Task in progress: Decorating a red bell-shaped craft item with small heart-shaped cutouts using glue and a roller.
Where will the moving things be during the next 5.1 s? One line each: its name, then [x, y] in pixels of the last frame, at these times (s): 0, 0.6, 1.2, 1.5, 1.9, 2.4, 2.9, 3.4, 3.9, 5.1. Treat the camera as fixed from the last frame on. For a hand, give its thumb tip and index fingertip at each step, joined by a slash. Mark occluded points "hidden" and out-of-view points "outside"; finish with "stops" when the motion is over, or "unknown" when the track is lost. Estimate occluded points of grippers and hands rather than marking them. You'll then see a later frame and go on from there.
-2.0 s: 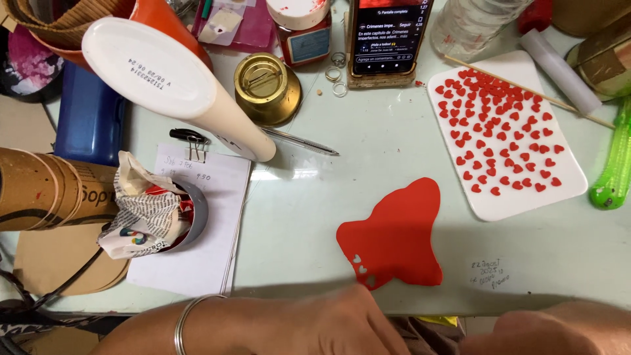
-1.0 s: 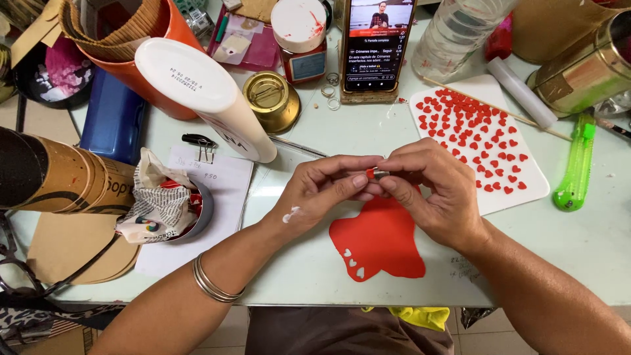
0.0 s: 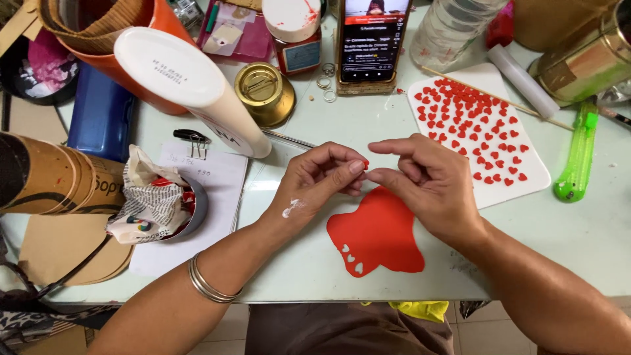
wooden skewer: [498, 99] [498, 99] [498, 99] [498, 99] [498, 99] [498, 99] [493, 88] [501, 101] [531, 103] [500, 210]
small red heart cutout: [365, 165] [370, 169] [389, 153] [394, 156] [495, 118] [511, 75] [504, 92] stops
left hand: [357, 168]/[364, 167] [361, 173]/[369, 171] [355, 164]/[355, 162] [356, 164]/[356, 161] [364, 174]/[367, 165] [370, 179]/[373, 172] [374, 185]/[377, 180] [374, 185]/[377, 182] [375, 189]/[379, 184] [377, 191]/[381, 186]
right hand: [373, 172]/[375, 146] [377, 169]/[375, 157] [370, 164]/[371, 152] [376, 159]/[374, 155] [460, 124]/[458, 125] [489, 75]/[490, 76] [508, 84]/[500, 80] [526, 117]/[524, 113] [558, 136]/[559, 137] [553, 213]/[545, 205]

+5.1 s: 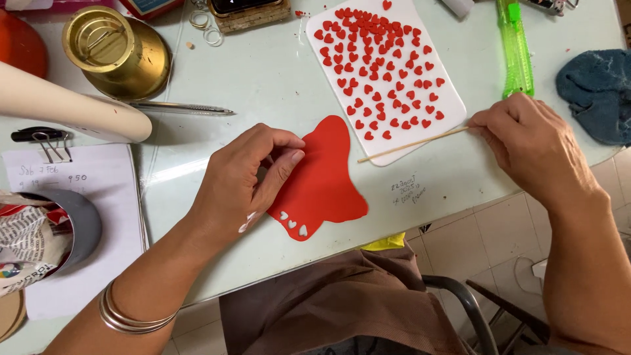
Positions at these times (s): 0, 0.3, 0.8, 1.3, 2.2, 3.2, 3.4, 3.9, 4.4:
wooden skewer: [434, 138] [431, 122] [421, 106] [414, 86] [467, 71] [475, 81] stops
white plastic tray: [386, 79] [386, 79] [386, 79] [384, 56] [381, 84] stops
pile of small red hearts: [378, 69] [377, 68] [382, 50] [381, 38] [364, 56] stops
left hand: [296, 155]/[300, 147] [302, 160]/[306, 154] [325, 174]/[331, 160] [376, 194]/[372, 148] [313, 111]/[306, 92] [321, 97]/[313, 89] [317, 94]/[308, 94] [315, 96]/[312, 90] [317, 83]/[313, 83]
right hand: [483, 126]/[476, 120] [488, 112]/[472, 104] [469, 112]/[464, 104] [462, 99]/[458, 92] [497, 108]/[502, 101] [347, 92]/[345, 85] [344, 91]/[348, 87] [354, 87]/[350, 82] [352, 87]/[350, 81]

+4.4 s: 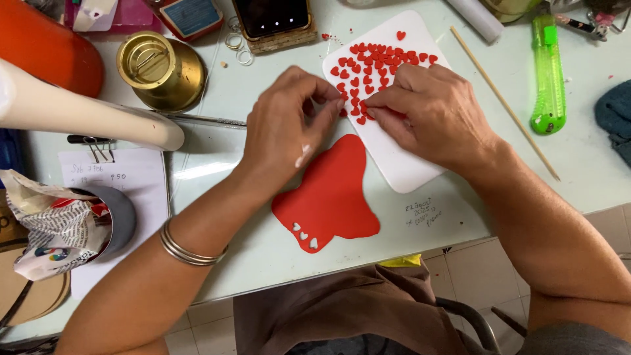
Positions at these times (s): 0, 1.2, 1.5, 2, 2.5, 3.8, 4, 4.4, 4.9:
small red heart cutout: hidden hidden [367, 106] [424, 40] stops
left hand: [338, 103]/[334, 103] [334, 116]/[327, 109] [340, 118]/[333, 108] [361, 100]/[354, 94] [348, 94]/[348, 91] [367, 125]/[376, 85] [367, 121]/[371, 88] [359, 105]/[356, 70] [359, 114]/[364, 80]
right hand: [374, 106]/[372, 101] [367, 110]/[372, 104] [371, 106]/[374, 102] [430, 36]/[432, 33] [434, 42]/[435, 36] [421, 73]/[419, 54] [487, 42]/[492, 32] [501, 50]/[503, 45] [439, 93]/[447, 78]

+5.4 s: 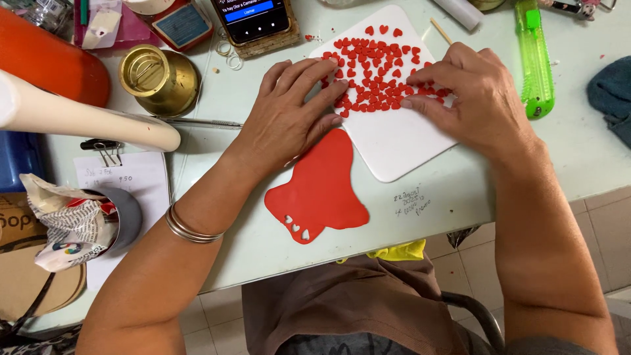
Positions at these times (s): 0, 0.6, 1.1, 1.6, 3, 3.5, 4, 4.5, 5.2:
small metal heart cutter: hidden hidden hidden hidden [256, 222] [265, 219] [311, 178] [336, 167] [329, 186]
left hand: [342, 114]/[343, 86] [335, 113]/[339, 109] [325, 113]/[339, 105] [263, 152]/[265, 144] [266, 156]/[263, 151] [264, 154]/[263, 144] [250, 238]/[230, 206] [269, 308]/[261, 292] [254, 339]/[240, 305]
right hand: [403, 104]/[412, 78] [453, 89]/[460, 78] [440, 75]/[444, 61] [355, 146]/[338, 135] [268, 218]/[264, 227] [272, 219]/[271, 223] [314, 179]/[337, 162] [339, 168]/[371, 155] [334, 188]/[352, 166]

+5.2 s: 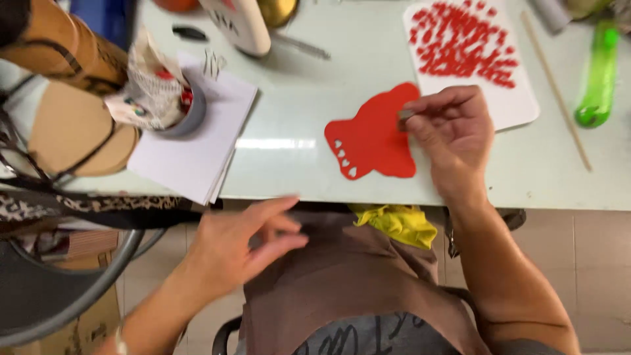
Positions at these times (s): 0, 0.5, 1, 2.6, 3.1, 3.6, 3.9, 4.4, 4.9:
small metal heart cutter: [406, 116] [396, 38] [388, 49] hidden hidden hidden [390, 80] [386, 60] [404, 64]
left hand: [296, 237]/[297, 198] [382, 47]/[395, 36] [373, 56]/[387, 46] unknown
right hand: [412, 118]/[436, 102] [395, 44]/[417, 20] [391, 48]/[392, 36] [466, 95]/[444, 92] [438, 114]/[432, 106] [433, 123]/[431, 114] [402, 119]/[412, 81] [390, 64]/[393, 46] [403, 55]/[398, 53]

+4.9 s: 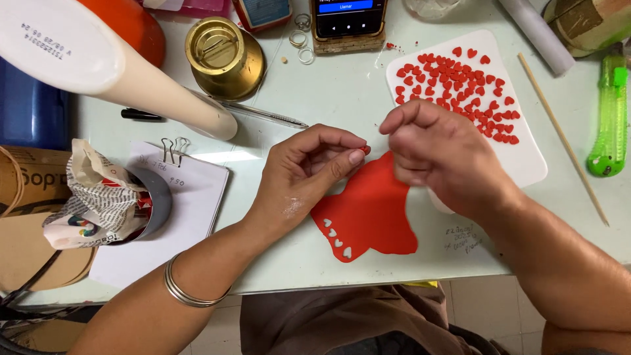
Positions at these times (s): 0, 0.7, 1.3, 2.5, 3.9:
small metal heart cutter: [398, 153] [424, 153] [423, 153] hidden hidden
small red heart cutout: [366, 150] [364, 151] [368, 152] [475, 39] [450, 51]
left hand: [359, 159]/[362, 149] [359, 161]/[365, 143] [360, 160]/[369, 147] [363, 165]/[367, 150] [338, 135]/[340, 123]
right hand: [395, 136]/[389, 133] [372, 155]/[371, 148] [375, 152]/[372, 150] [491, 38]/[495, 29] [393, 83]/[380, 51]

